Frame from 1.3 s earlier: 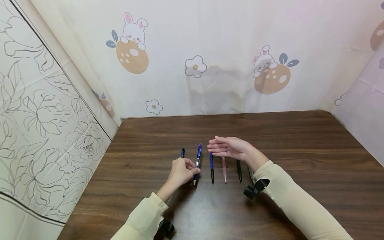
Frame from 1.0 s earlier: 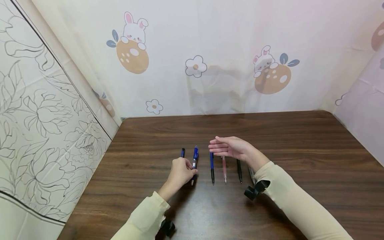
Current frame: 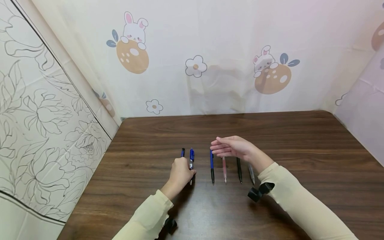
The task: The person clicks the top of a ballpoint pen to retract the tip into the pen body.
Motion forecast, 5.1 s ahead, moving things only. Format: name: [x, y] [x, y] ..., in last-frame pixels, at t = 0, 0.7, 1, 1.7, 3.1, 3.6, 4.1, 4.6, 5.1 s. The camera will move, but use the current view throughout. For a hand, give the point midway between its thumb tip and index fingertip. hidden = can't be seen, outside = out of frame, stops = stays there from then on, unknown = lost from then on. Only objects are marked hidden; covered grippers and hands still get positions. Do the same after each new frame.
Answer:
blue and silver click pen: [191, 166] [189, 166] [191, 156] stops
left hand: [198, 173] [198, 172] [199, 169] [217, 171] [217, 169] [216, 167] [216, 165] [217, 164] [220, 164]
right hand: [220, 142] [223, 146] [226, 148] [227, 150] [226, 144] [225, 143] [224, 143] stops

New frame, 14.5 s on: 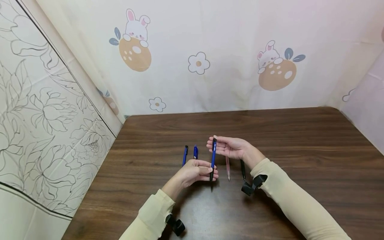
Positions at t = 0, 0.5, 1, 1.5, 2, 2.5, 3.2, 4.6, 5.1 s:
blue pen with black grip: [213, 163] [212, 162] [212, 162] [212, 162] [210, 162] [209, 161] [207, 163] stops
left hand: [221, 170] [220, 169] [217, 169] [217, 169] [216, 169] [215, 169] [214, 171] stops
right hand: [218, 138] [218, 137] [218, 137] [218, 138] [224, 142] [227, 146] [230, 151] [232, 164] [232, 168]

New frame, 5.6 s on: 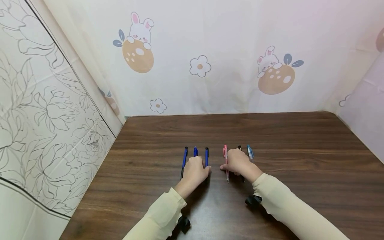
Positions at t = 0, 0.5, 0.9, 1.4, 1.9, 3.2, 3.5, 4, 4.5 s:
pink click pen: [227, 163] [225, 163] [224, 164] [224, 163] [223, 163] [220, 159] [219, 159] stops
left hand: [213, 169] [214, 167] [214, 165] [213, 163] [211, 161] [213, 157] [212, 157] [212, 151] [212, 148]
right hand: [231, 170] [231, 169] [230, 169] [231, 169] [229, 169] [223, 163] [222, 163] [222, 164] [221, 166]

